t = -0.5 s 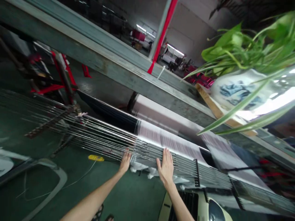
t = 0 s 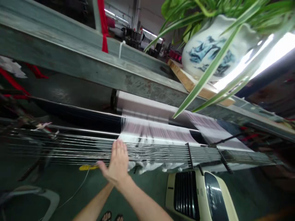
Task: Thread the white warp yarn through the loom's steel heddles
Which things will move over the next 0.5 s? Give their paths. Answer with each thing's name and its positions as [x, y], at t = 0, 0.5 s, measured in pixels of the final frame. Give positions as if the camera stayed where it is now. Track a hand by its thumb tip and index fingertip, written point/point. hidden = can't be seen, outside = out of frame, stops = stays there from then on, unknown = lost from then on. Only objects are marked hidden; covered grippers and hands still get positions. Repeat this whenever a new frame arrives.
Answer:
bank of steel heddles: [145, 153] [136, 151]
left hand: [114, 157]/[123, 153] [123, 160]/[125, 153]
right hand: [98, 163]/[115, 141] [152, 153]/[160, 142]

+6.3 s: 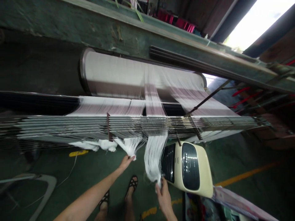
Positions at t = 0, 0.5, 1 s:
white warp yarn bundle: [154, 157] [155, 137] [155, 137]
white warp yarn bundle: [130, 146] [137, 155] [133, 162]
left hand: [135, 157]/[134, 156] [134, 195]/[137, 186] [123, 164]/[126, 163]
right hand: [159, 185]/[162, 178] [148, 168]/[147, 174] [126, 203]/[126, 201]

